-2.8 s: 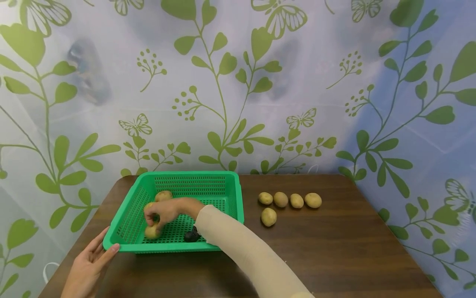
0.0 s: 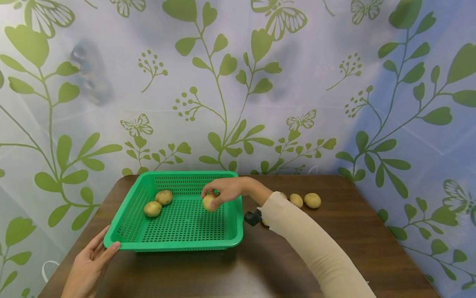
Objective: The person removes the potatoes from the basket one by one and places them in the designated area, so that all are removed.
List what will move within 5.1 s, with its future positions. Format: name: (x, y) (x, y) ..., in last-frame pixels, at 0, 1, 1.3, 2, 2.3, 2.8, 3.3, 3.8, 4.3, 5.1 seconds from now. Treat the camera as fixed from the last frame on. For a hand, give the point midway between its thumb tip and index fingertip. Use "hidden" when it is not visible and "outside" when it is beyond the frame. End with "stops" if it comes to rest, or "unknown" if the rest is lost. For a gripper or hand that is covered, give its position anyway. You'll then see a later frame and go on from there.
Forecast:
yellow potato: (210, 203) (233, 196) (238, 196) (257, 200) (265, 204) (274, 209) (282, 212) (287, 219) stops
right hand: (208, 205) (231, 197) (236, 197) (256, 200) (264, 206) (274, 209) (282, 212) (287, 219) (285, 216) (287, 211)

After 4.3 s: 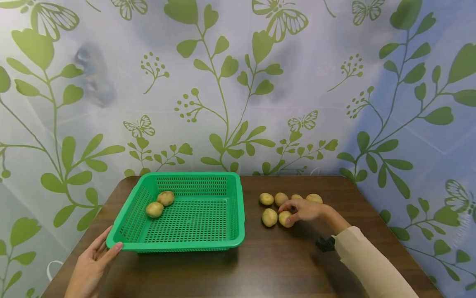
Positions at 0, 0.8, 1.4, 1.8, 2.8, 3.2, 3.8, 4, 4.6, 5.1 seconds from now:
right hand: (286, 217) (288, 212) (273, 203) (264, 203) (249, 200) (242, 197) (225, 199) (218, 202) (193, 208) (182, 208)

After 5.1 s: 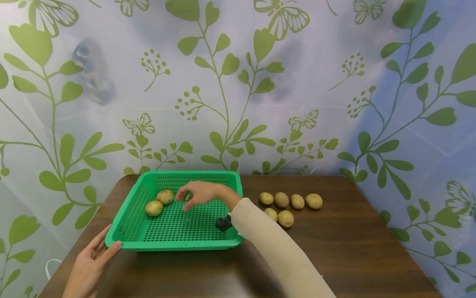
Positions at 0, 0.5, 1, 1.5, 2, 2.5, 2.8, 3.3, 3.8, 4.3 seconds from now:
brownish oval potato: (165, 197) (165, 197) (165, 197) (165, 197) (167, 202) (167, 207) (168, 204) (167, 199) (171, 198) (183, 197)
right hand: (181, 207) (170, 201) (168, 201) (168, 200) (169, 205) (169, 208) (168, 205) (166, 201) (170, 203) (182, 201)

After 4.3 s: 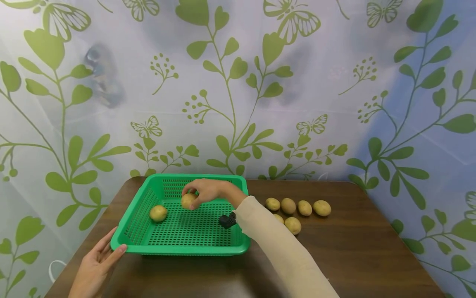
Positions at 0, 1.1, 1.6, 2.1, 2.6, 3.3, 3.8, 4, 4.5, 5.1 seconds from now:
brownish oval potato: (189, 201) (223, 194) (239, 194) (253, 193) (267, 197) (283, 205) (296, 210) (300, 212) (311, 218) (311, 225)
right hand: (188, 205) (221, 197) (238, 195) (253, 194) (265, 198) (283, 205) (295, 209) (299, 212) (310, 217) (311, 226)

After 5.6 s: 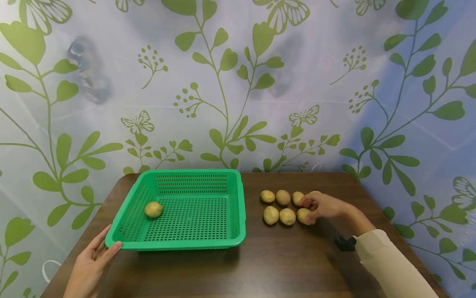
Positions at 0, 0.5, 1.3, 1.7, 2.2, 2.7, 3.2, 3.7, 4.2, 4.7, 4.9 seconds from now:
right hand: (306, 212) (302, 207) (276, 199) (265, 198) (254, 196) (244, 192) (232, 192) (214, 195) (191, 201) (177, 207) (173, 210)

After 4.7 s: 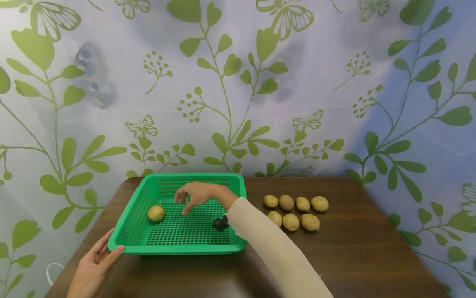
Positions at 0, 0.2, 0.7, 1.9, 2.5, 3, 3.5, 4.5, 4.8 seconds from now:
round yellow potato: (155, 214) (155, 214) (155, 214) (153, 223) (148, 235) (162, 227) (176, 221) (202, 210) (208, 211)
right hand: (179, 211) (175, 214) (161, 217) (155, 225) (147, 241) (161, 232) (175, 225) (202, 214) (209, 215)

